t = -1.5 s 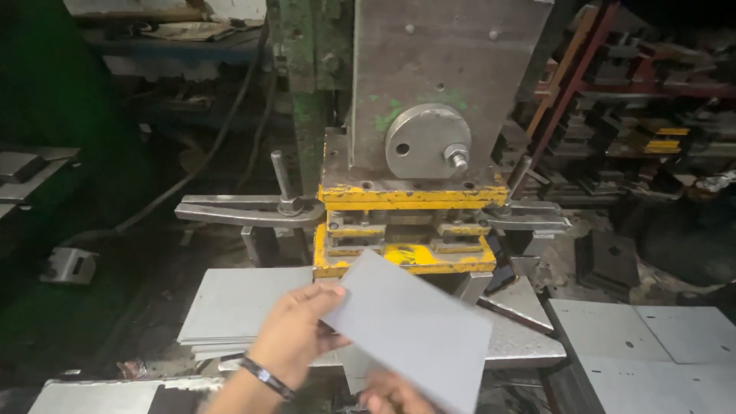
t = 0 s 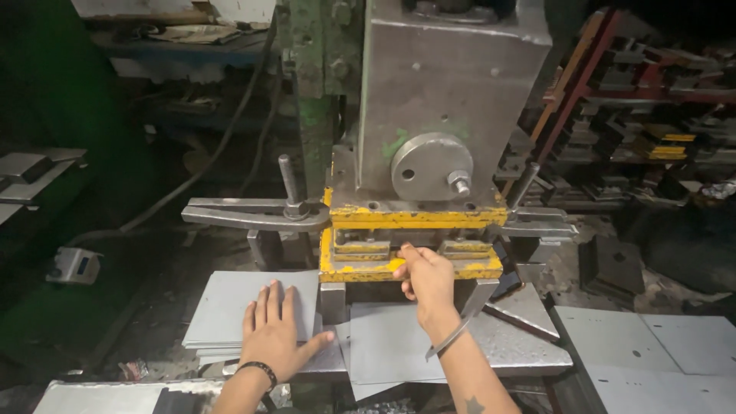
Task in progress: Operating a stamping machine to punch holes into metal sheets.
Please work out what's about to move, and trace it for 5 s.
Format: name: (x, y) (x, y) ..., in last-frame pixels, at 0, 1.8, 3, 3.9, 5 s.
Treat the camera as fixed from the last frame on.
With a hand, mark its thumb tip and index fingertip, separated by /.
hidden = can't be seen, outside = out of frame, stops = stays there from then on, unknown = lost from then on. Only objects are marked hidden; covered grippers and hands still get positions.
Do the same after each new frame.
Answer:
grey metal sheet: (409, 250) (388, 345) stops
grey metal sheet: (251, 307) (403, 326) (412, 246) (410, 244) (414, 286)
left hand: (330, 336)/(283, 286) (334, 291)/(350, 296) (333, 337)/(291, 290) (330, 337)/(291, 287) (327, 340)/(289, 289)
right hand: (405, 246)/(399, 257) (377, 399)/(375, 374) (407, 243)/(400, 253) (403, 245)/(411, 248) (414, 312)/(402, 319)

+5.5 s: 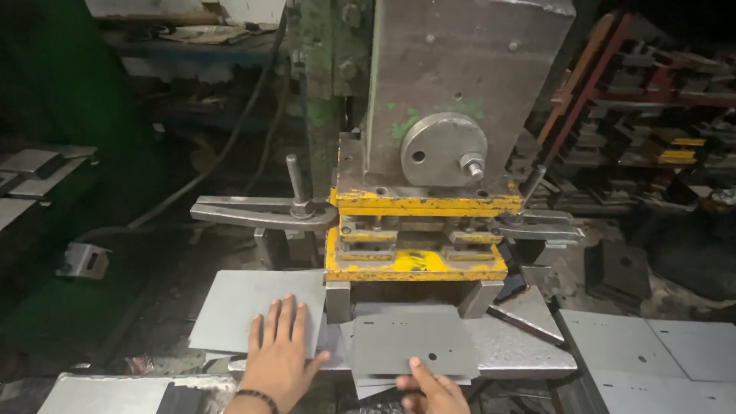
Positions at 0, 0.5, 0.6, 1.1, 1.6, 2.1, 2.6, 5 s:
grey metal sheet: (256, 312) (350, 330) (404, 330) (414, 257) (412, 249) (417, 251) (417, 250) (420, 337)
left hand: (323, 355)/(299, 304) (322, 274)/(323, 279) (340, 288)/(345, 292) (344, 271)/(351, 268) (291, 284)/(290, 281) (336, 340)/(296, 290) (334, 342)/(297, 290) (236, 70)/(228, 62)
right hand: (417, 360)/(409, 366) (394, 386)/(396, 389) (394, 384)/(396, 370) (411, 272)/(404, 276) (406, 248)/(401, 257) (412, 250)/(406, 257) (413, 234)/(416, 239) unknown

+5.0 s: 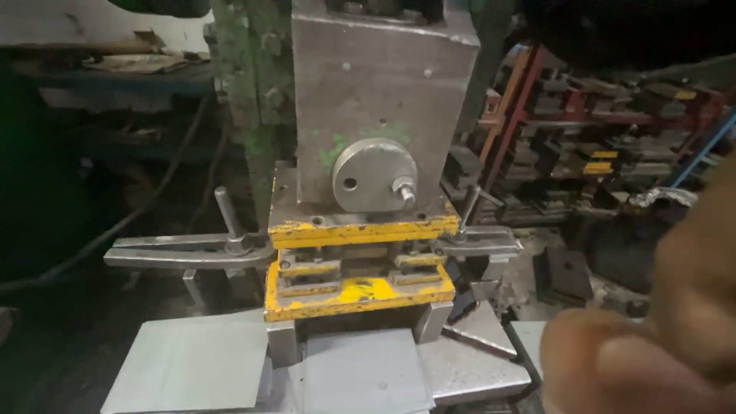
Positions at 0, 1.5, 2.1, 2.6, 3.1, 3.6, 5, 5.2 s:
grey metal sheet: (190, 363) (190, 363) (190, 363) (216, 371) (384, 349) (375, 298) (384, 288) (390, 296)
left hand: (170, 123)/(162, 114) (179, 180)/(160, 160) (293, 376)/(250, 332) (207, 390)/(221, 349) (304, 351)/(320, 350) (280, 337)/(288, 332) (306, 400)/(262, 344) (306, 402)/(262, 347)

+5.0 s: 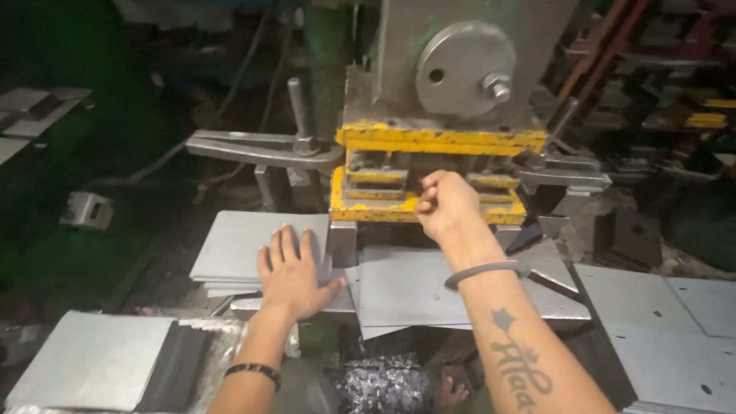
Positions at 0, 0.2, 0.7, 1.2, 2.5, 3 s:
grey metal sheet: (428, 193) (431, 200) (419, 297) (413, 299) stops
grey metal sheet: (258, 245) (258, 245) (259, 253) (273, 188) (246, 224) (248, 263)
left hand: (342, 285)/(302, 230) (342, 286)/(302, 233) (336, 292)/(302, 237) (267, 205)/(246, 212) (298, 303)/(272, 251) (304, 308)/(280, 250)
right hand: (433, 183)/(431, 182) (440, 205)/(440, 212) (424, 312)/(415, 327) (410, 338)/(404, 359) (406, 362)/(400, 383) (399, 368)/(393, 386)

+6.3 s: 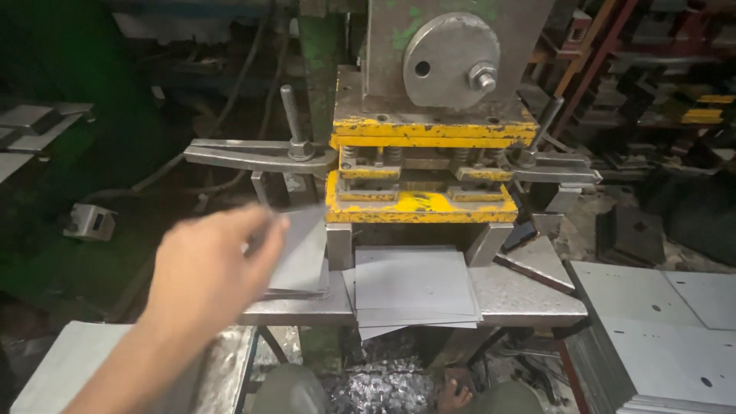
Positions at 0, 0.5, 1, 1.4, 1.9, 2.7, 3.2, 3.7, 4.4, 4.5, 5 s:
grey metal sheet: (293, 247) (431, 218) (425, 193) (421, 192) (425, 191) (421, 205) (416, 285) (410, 288) stops
grey metal sheet: hidden (241, 257) (241, 257) (241, 257) (241, 257) (241, 257) (253, 266) (297, 268) (421, 200) (421, 191) (420, 192)
left hand: (282, 235)/(276, 231) (361, 239)/(364, 236) (306, 219)/(312, 214) (316, 265)/(279, 240) (317, 265)/(280, 239) (317, 266)/(279, 240) (332, 306)/(291, 259) (293, 208)/(282, 215) (354, 217)/(361, 214) (342, 220)/(347, 216) (346, 296)/(300, 243)

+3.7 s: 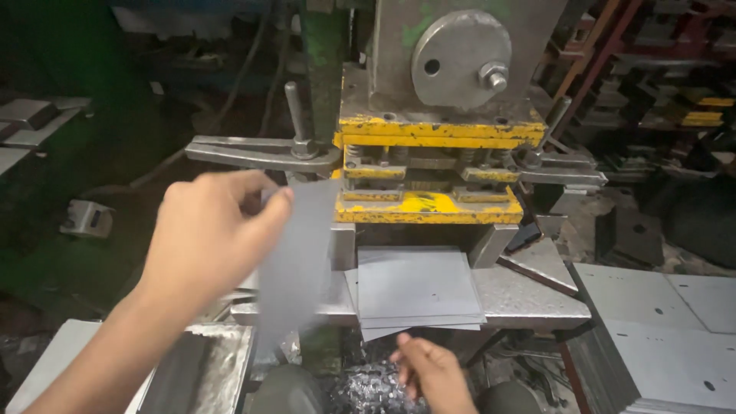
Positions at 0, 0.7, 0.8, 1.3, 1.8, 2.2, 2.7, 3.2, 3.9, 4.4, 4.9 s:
grey metal sheet: (294, 262) (419, 194) (419, 185) (418, 186) (422, 185) (428, 186) (431, 191) (423, 285) (397, 302) stops
grey metal sheet: hidden (254, 251) (254, 251) (254, 251) (254, 251) (254, 251) (254, 251) (254, 251) (395, 263) (419, 202) (422, 189)
left hand: (291, 202)/(279, 209) (352, 212)/(359, 209) (339, 215)/(345, 211) (343, 291)/(297, 237) (336, 299)/(299, 236) (337, 300)/(300, 237) (334, 298)/(297, 238) (333, 295)/(297, 240) (334, 220)/(342, 227) (360, 204)/(368, 203) (311, 226)/(296, 218)
right hand: (405, 340)/(399, 358) (424, 203)/(416, 209) (419, 189)/(412, 195) (419, 180)/(415, 189) (422, 180)/(414, 191) (425, 177)/(423, 183) (432, 203)/(426, 207) (424, 307)/(417, 314) (384, 342)/(377, 338) (425, 218)/(418, 226) (414, 182)/(414, 188)

